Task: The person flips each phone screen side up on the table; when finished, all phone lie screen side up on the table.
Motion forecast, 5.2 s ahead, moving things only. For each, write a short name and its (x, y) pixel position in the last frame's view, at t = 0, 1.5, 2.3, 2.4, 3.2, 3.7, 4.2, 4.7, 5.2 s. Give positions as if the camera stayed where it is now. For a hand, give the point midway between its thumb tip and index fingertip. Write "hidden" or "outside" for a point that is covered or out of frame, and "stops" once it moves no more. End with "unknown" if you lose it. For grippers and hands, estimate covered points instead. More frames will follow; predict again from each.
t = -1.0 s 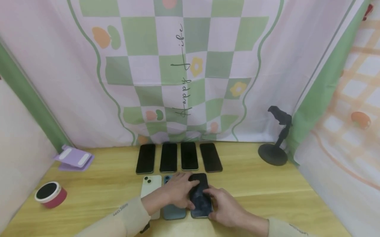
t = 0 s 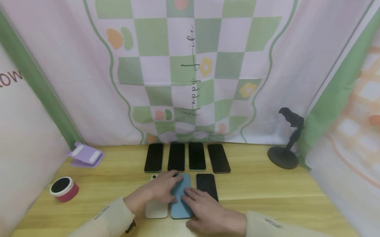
left hand: (189, 188) (186, 174) (184, 179) (184, 179) (184, 178) (200, 173) (204, 175) (199, 179) (193, 189)

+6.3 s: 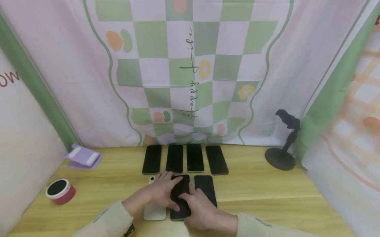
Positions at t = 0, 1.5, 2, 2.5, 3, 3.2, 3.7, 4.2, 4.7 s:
cream white smartphone: (156, 198) (156, 198) (156, 198) (155, 198) (154, 198) (154, 197) (154, 198) (151, 198) (144, 199)
left hand: (190, 193) (171, 189) (163, 190) (163, 185) (162, 176) (158, 177) (159, 180) (156, 181) (153, 179)
right hand: (189, 210) (175, 212) (163, 214) (164, 213) (161, 212) (161, 212) (161, 211) (161, 205) (166, 201)

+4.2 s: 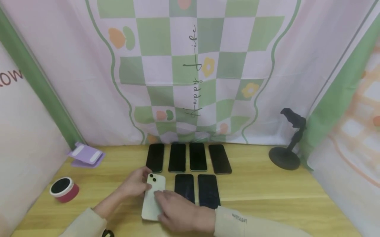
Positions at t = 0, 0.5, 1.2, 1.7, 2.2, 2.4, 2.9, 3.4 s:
left hand: (159, 180) (156, 177) (175, 179) (175, 180) (171, 182) (166, 191) (163, 195) (162, 195)
right hand: (164, 204) (169, 201) (174, 199) (172, 198) (175, 198) (175, 196) (168, 202) (167, 209)

